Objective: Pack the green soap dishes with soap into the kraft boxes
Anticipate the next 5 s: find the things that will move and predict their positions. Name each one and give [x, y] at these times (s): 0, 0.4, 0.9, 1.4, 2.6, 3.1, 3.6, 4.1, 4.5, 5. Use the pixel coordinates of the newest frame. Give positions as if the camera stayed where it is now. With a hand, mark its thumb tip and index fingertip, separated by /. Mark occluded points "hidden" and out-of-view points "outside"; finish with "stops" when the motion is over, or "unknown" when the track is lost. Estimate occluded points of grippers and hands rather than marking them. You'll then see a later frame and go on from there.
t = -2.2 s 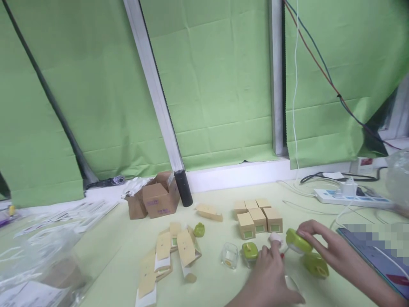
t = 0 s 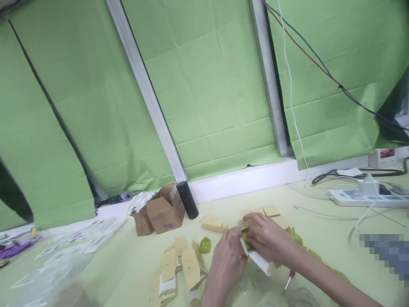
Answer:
kraft box with green label: [254, 251] [214, 229] [197, 237] [153, 256] stops
kraft box with green label: [247, 215] [247, 215] [247, 215] [241, 224] [251, 278] [207, 237] [214, 236] [206, 234] [207, 240] [214, 234]
green soap dish with loop: [247, 238] [258, 248] [258, 253] [259, 257] stops
left hand: [238, 256]/[241, 237] [213, 226]/[203, 223] [195, 233]/[190, 233] [207, 238]/[186, 217] [232, 276]/[235, 250] [208, 235]/[204, 234] [214, 232]/[214, 231] [206, 231]/[208, 228] [206, 232]/[215, 230] [217, 230]/[225, 234]
right hand: [252, 237]/[251, 242] [260, 241]/[254, 241] [228, 245]/[216, 240] [241, 230]/[237, 218] [243, 255]/[243, 260] [244, 247]/[238, 244] [229, 243]/[223, 246] [221, 249]/[217, 253] [223, 261]/[227, 266] [232, 259]/[219, 262]

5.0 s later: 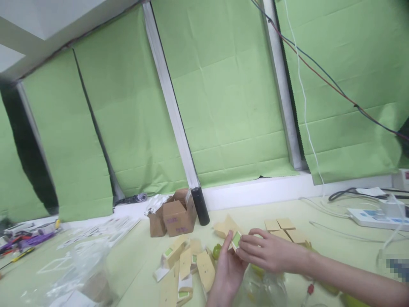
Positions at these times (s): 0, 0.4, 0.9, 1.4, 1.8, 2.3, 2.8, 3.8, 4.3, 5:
kraft box with green label: [232, 236] [216, 241] [198, 247] [198, 247] [198, 247] [198, 247] [198, 247] hidden hidden hidden
kraft box with green label: [272, 225] [265, 224] [256, 223] [250, 260] [265, 272] [262, 270] [230, 249] [201, 229] [196, 242] [196, 242]
kraft box with green label: [281, 235] [281, 235] [281, 235] [281, 235] [281, 235] [281, 235] [281, 235] [277, 245] [275, 250] [271, 264]
green soap dish with loop: hidden hidden hidden hidden [253, 256] [253, 259] [258, 249] stops
right hand: [252, 260]/[239, 262] [261, 230]/[254, 223] [256, 227]/[253, 219] [257, 259]/[258, 260] [265, 256]/[255, 250] [258, 244]/[259, 251] [255, 249]/[244, 234] [276, 246]/[257, 234] [290, 253]/[277, 240] [271, 254]/[262, 253]

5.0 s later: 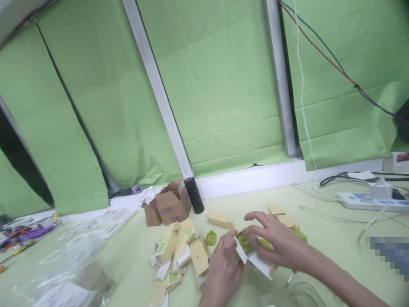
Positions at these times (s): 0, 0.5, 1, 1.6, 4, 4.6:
kraft box with green label: [254, 253] [222, 226] [230, 237] [197, 220] [168, 225] [168, 225]
kraft box with green label: [276, 210] [276, 210] [276, 210] [276, 210] [224, 228] hidden
green soap dish with loop: [245, 243] [269, 225] [275, 241] stops
left hand: [238, 256]/[239, 239] [231, 235]/[210, 226] [230, 231]/[230, 229] [200, 221]/[184, 224] [226, 228]/[227, 227] unknown
right hand: [256, 241]/[248, 240] [271, 222]/[270, 223] [244, 247]/[238, 251] [249, 230]/[243, 225] [239, 236]/[228, 232] [271, 212]/[270, 206]

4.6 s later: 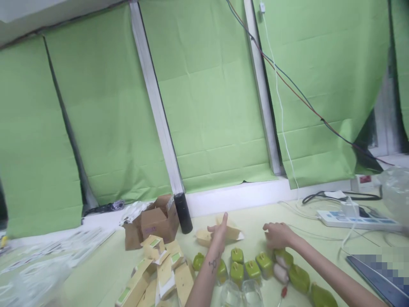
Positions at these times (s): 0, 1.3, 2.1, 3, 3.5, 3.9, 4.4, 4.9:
kraft box with green label: [273, 241] [247, 249] [226, 234] [241, 233] [248, 233] stops
green soap dish with loop: [221, 270] [221, 270] [221, 270] [221, 270] [221, 270] [218, 265] [222, 261] [233, 274]
green soap dish with loop: hidden [242, 243] hidden [252, 248] stops
red-handled screwdriver: [283, 294] [283, 294] [283, 294] [283, 294] [283, 294] [283, 294] [283, 294] [269, 296]
white soap piece: hidden hidden hidden hidden hidden hidden [221, 269] [232, 281]
right hand: [261, 231]/[259, 225] [248, 244]/[244, 247] [246, 243]/[231, 231] [271, 244]/[260, 241] [228, 258]/[227, 253] [218, 260]/[216, 252] [226, 248]/[222, 244] [272, 280]/[272, 288]

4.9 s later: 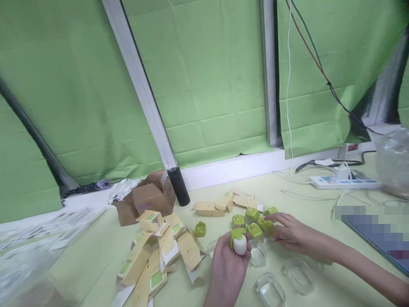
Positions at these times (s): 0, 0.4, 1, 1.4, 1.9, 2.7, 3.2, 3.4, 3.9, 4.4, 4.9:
green soap dish with loop: [238, 238] [239, 242] [249, 247] [248, 247] [249, 246] [253, 244] [247, 240] [247, 240] [252, 247] [257, 249] [231, 250]
red-handled screwdriver: [269, 251] [259, 253] [263, 257] [263, 259] [264, 258] [273, 256] [278, 244] [273, 247] [265, 250] [268, 252] [272, 245]
white soap piece: [240, 246] [245, 252] [256, 257] [254, 258] [257, 257] [262, 255] hidden hidden hidden hidden hidden
left hand: [231, 230]/[238, 230] [243, 244]/[243, 243] [256, 253]/[252, 241] [252, 250]/[251, 242] [259, 257]/[249, 238] [248, 244]/[247, 238] [240, 234]/[237, 224] [239, 236]/[242, 228] [244, 245]/[248, 240] [250, 246]/[249, 233] [230, 248]/[227, 239]
right hand: [277, 239]/[276, 245] [263, 250]/[264, 260] [264, 255]/[267, 266] [265, 257]/[275, 270] [270, 253]/[274, 268] [264, 261]/[262, 249] [264, 237]/[268, 246] [266, 245]/[272, 251] [261, 245]/[274, 264] [257, 246]/[279, 259] [270, 282]/[297, 286]

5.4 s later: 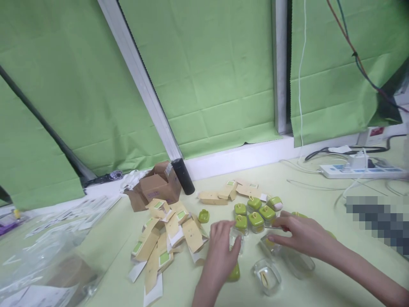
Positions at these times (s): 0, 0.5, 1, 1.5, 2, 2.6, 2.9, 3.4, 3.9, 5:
green soap dish with loop: [240, 223] [240, 223] [240, 223] [240, 223] [240, 223] [240, 223] [240, 223] [246, 237] [250, 240] [262, 236]
red-handled screwdriver: [276, 229] [269, 240] [272, 236] [278, 225] [285, 213] [276, 219] [279, 218] [262, 237] hidden hidden
clear plastic dish base: [269, 245] [260, 246] [257, 240] [267, 216] [247, 205] hidden hidden hidden [227, 224] [227, 224]
white soap piece: hidden hidden hidden hidden [276, 212] [280, 243] [280, 243] hidden hidden hidden
left hand: [239, 239]/[240, 225] [212, 220]/[216, 209] [258, 248]/[258, 223] [263, 225]/[270, 202] [245, 212]/[248, 193] [246, 229]/[237, 215] [252, 230]/[241, 220] [256, 241]/[246, 232] [254, 240]/[247, 234] [275, 247]/[268, 229]
right hand: [271, 238]/[279, 240] [267, 252]/[260, 238] [276, 239]/[266, 241] [267, 210]/[267, 219] [268, 213]/[270, 212] [270, 220]/[271, 224] [267, 217]/[273, 226] [259, 235]/[265, 249] [259, 236]/[264, 251] [266, 220]/[269, 237]

